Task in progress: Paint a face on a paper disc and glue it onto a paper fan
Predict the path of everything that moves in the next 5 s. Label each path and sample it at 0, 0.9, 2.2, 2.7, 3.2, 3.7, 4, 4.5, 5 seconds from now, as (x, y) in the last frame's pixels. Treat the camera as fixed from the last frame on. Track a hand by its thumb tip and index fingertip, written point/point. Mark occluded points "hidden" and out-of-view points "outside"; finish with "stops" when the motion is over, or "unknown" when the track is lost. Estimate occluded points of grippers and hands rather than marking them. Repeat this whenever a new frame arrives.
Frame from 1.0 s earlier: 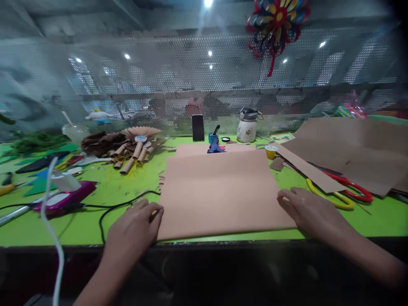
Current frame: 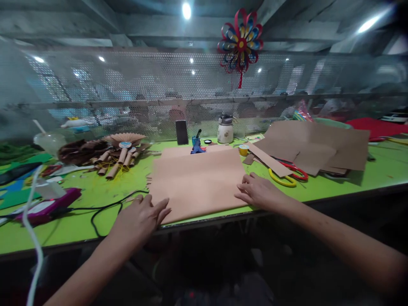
left hand: (167, 209)/(166, 204) (185, 213)/(181, 207) (187, 214)/(182, 205) (187, 213)/(182, 203) (187, 214)/(182, 204) (216, 222)/(210, 210) (222, 238)/(209, 210) (197, 249)/(185, 219) (173, 255)/(168, 223)

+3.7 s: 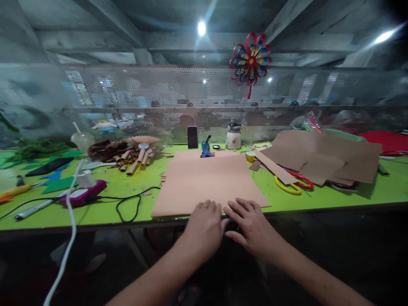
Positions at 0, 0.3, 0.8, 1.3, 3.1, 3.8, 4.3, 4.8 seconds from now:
red and black utility knife: hidden hidden hidden hidden hidden hidden (284, 165) (296, 153)
left hand: (222, 220)/(217, 209) (227, 235)/(216, 209) (205, 241)/(194, 214) (184, 243)/(180, 216) (154, 225)/(156, 210) (211, 206)/(212, 198) (213, 206)/(212, 207) (211, 205)/(206, 209)
right hand: (228, 233)/(223, 211) (232, 234)/(224, 212) (234, 233)/(224, 212) (233, 233)/(224, 212) (227, 231)/(226, 203) (282, 170)/(281, 166) (280, 168)/(279, 165) (293, 157)/(293, 154)

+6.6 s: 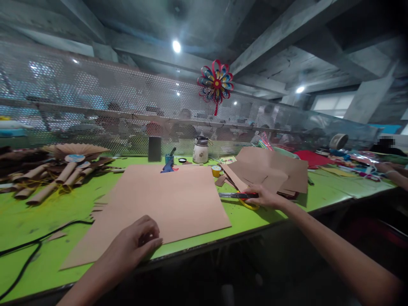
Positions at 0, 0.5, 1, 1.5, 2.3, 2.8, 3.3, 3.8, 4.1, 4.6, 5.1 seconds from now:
large folded brown paper sheet: (162, 209) (162, 209) (159, 205) (150, 217) (147, 221) (146, 224) (145, 223) (144, 219) stops
red and black utility knife: (240, 196) (244, 199) (239, 202) (234, 205) (238, 213) (242, 235) (248, 234) (248, 236) (247, 239) stops
left hand: (161, 237)/(154, 243) (164, 239)/(157, 245) (152, 244)/(162, 249) (135, 265)/(144, 269) unknown

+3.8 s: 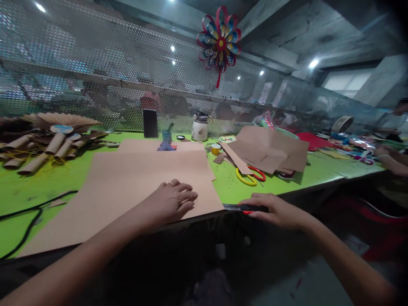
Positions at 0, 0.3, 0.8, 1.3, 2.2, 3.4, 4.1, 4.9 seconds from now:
red and black utility knife: (243, 207) (243, 210) (242, 209) (243, 210) (241, 213) (235, 215) (229, 218) (217, 220)
left hand: (195, 204)/(197, 201) (198, 203)/(201, 194) (199, 204)/(200, 188) stops
right hand: (251, 214)/(239, 204) (249, 216)/(237, 204) (248, 217)/(235, 204) (249, 219)/(236, 206) (246, 223)/(232, 209) (239, 225)/(226, 209) (236, 229)/(222, 212) (221, 232)/(209, 215)

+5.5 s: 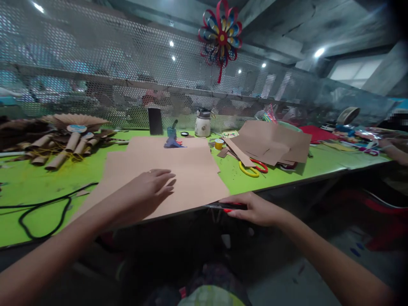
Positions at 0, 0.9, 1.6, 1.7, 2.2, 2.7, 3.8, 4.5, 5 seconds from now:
large folded brown paper sheet: (157, 181) (160, 181) (161, 181) (161, 180) (161, 181) (162, 181) (169, 182) stops
red and black utility knife: (226, 206) (220, 207) (216, 210) (211, 211) (200, 215) (191, 218) (205, 213) (203, 215) (205, 219)
left hand: (175, 189)/(178, 180) (166, 194)/(172, 184) (166, 194)/(172, 184) (166, 194)/(172, 184) (166, 194)/(172, 184) (167, 194)/(173, 184) (154, 199)/(157, 198) (150, 198)/(158, 194) (150, 198)/(158, 194)
right hand: (230, 215)/(219, 203) (225, 216)/(213, 204) (220, 219)/(209, 206) (216, 221)/(205, 206) (204, 225)/(193, 210) (194, 230)/(185, 214) (207, 224)/(198, 210) (207, 225)/(196, 211) (209, 228)/(198, 213)

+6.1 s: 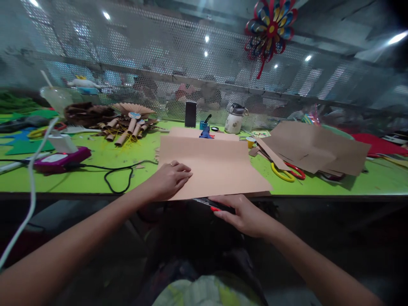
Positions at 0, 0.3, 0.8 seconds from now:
red and black utility knife: (214, 205) (208, 206) (201, 208)
right hand: (217, 214)/(206, 200) (211, 216)/(201, 201) (203, 217)/(194, 203)

